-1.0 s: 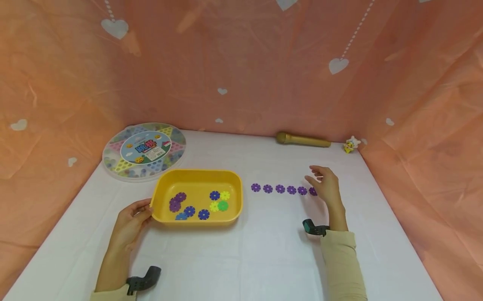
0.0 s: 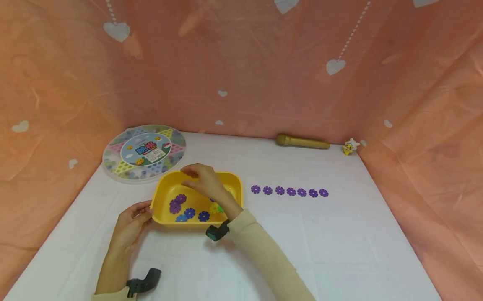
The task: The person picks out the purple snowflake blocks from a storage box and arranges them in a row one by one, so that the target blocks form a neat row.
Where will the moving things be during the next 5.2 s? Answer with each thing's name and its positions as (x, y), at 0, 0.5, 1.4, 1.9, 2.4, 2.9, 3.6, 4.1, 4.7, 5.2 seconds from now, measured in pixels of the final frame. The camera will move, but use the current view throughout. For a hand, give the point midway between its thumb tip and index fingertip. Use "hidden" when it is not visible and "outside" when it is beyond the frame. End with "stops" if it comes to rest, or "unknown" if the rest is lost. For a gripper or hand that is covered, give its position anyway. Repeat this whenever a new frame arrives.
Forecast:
purple snowflake block: (181, 199) (181, 199) (180, 193) (178, 188) (201, 175) (272, 173) (335, 190) stops
right hand: (178, 177) (167, 195) (169, 197) (169, 191) (193, 175) (266, 171) (331, 186) (331, 189) (333, 190) (324, 168)

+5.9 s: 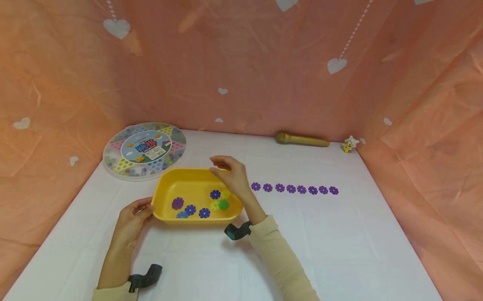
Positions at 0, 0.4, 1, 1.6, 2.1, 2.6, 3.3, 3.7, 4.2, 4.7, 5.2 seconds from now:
purple snowflake block: (177, 204) (177, 204) (177, 204) (184, 191) (251, 165) (322, 175) (346, 190) stops
right hand: (208, 164) (173, 194) (172, 207) (178, 192) (247, 166) (318, 174) (344, 190) (344, 189) (309, 149) (221, 148) (179, 173)

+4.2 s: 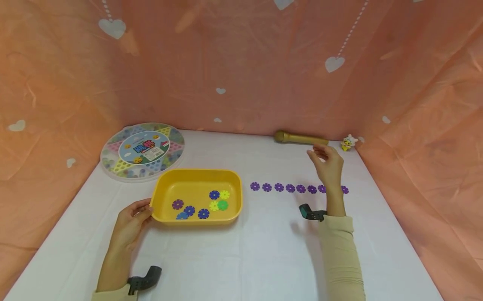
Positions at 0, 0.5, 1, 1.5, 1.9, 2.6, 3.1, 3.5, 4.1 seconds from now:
purple snowflake block: (177, 204) (177, 204) (177, 204) hidden hidden (212, 172) (306, 166) (354, 180) (357, 187)
right hand: (308, 148) (219, 148) (177, 174) (168, 196) (172, 206) (205, 172) (301, 165) (349, 178) (352, 187)

